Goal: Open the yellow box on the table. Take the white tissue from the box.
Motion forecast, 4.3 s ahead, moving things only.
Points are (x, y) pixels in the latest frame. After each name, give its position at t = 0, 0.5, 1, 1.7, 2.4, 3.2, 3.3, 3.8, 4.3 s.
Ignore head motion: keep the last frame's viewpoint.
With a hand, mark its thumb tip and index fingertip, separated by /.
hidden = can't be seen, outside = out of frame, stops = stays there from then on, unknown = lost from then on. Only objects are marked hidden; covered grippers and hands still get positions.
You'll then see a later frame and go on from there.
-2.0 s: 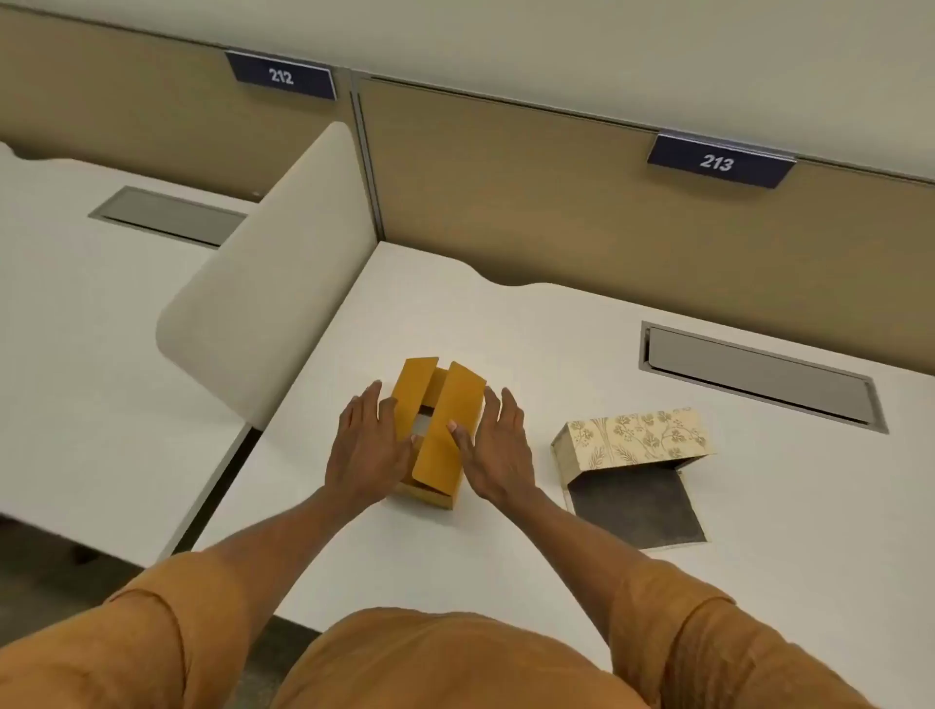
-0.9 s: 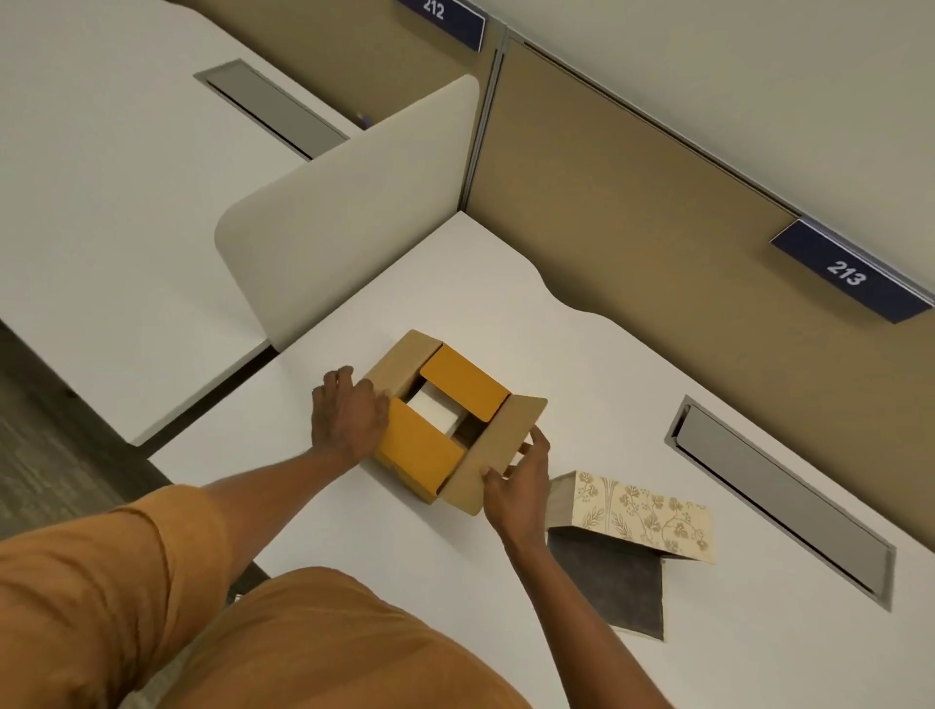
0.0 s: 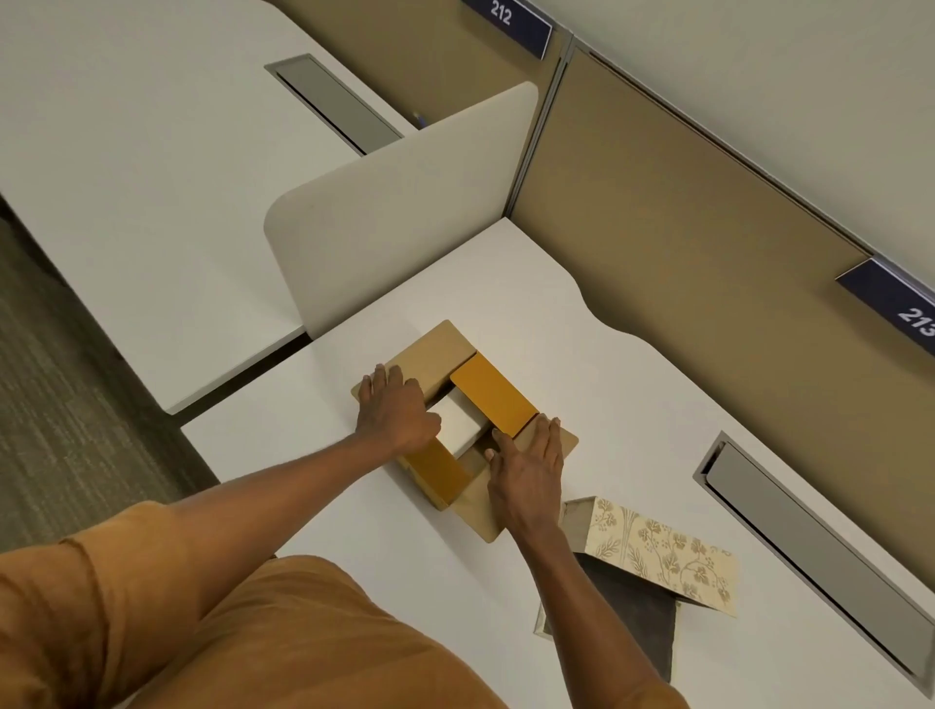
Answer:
white tissue stack: (456, 422) (456, 422) (456, 422) (456, 422) (458, 418) (458, 411) (459, 411) (461, 405) (519, 445)
left hand: (426, 417)/(408, 397) (412, 468)/(403, 404) (409, 479)/(402, 395) (410, 478)/(405, 395) (413, 476)/(408, 394) (414, 476)/(407, 393) (415, 477)/(407, 394) (420, 479)/(404, 402) (454, 396)/(440, 394)
right hand: (494, 449)/(499, 430) (500, 426)/(524, 398) (510, 399)/(538, 374) (492, 409)/(529, 388) (442, 411)/(476, 428) (434, 401)/(457, 418) (435, 400)/(459, 415) (446, 396)/(464, 400) (516, 439)/(525, 433)

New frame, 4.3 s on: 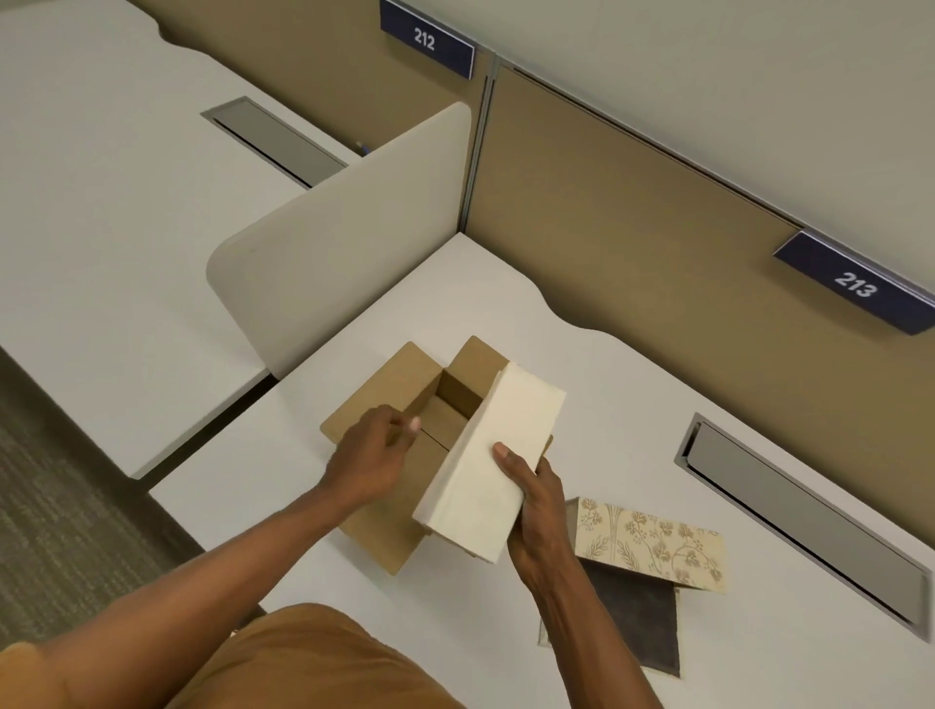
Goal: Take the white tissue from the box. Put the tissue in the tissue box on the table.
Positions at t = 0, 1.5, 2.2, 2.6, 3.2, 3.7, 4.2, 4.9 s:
white tissue stack: (492, 460) (563, 626) (642, 655) (677, 685) outside outside outside (704, 655)
left hand: (422, 421)/(409, 420) (555, 617)/(544, 534) (641, 668)/(619, 503) (676, 692)/(651, 533) (704, 700)/(657, 548) (698, 703)/(654, 561) (624, 685)/(587, 638) (587, 594)/(560, 557)
right hand: (488, 455)/(500, 447) (615, 542)/(593, 542) (657, 582)/(616, 560) (667, 598)/(627, 567) (686, 628)/(647, 593) (697, 646)/(663, 609) (683, 661)/(658, 636) (640, 636)/(652, 633)

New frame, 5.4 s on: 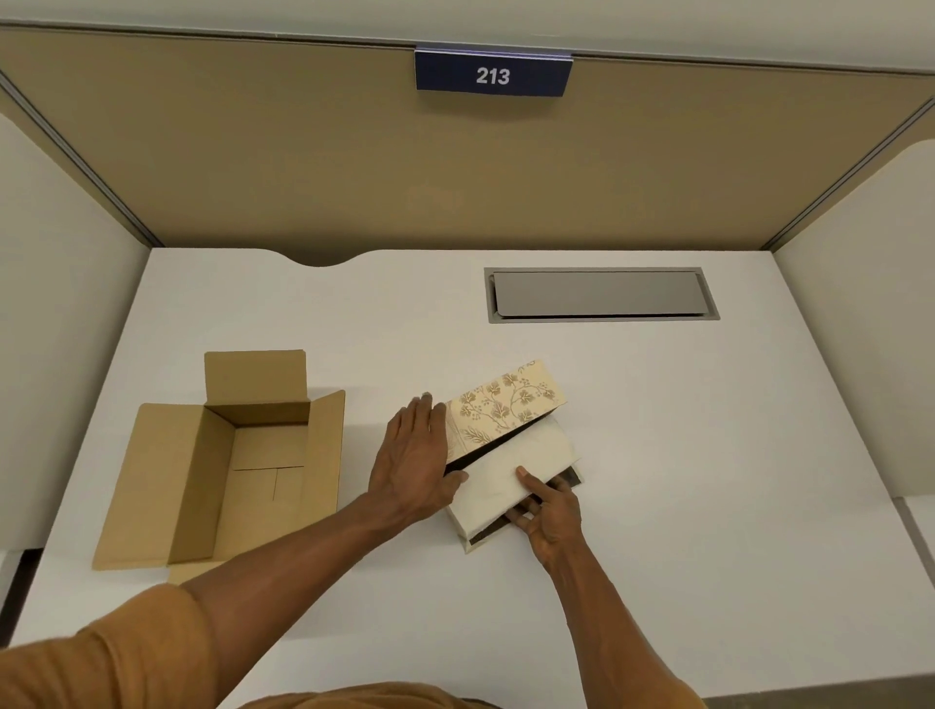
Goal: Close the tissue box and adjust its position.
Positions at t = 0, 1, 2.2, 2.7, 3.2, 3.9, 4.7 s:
floral tissue box: (494, 414) (510, 437) (526, 486) (526, 488) (509, 469) (512, 398) (516, 293)
left hand: (462, 472)/(435, 406) (458, 533)/(450, 452) (459, 585)/(470, 531) (449, 587)/(466, 532) (415, 525)/(445, 487) (467, 509)/(463, 421) (479, 417)/(474, 339)
right hand: (514, 475)/(527, 466) (517, 469)/(531, 465) (540, 527)/(547, 508) (555, 508)/(592, 490) (547, 510)/(557, 468) (545, 485)/(564, 423) (545, 411)/(564, 349)

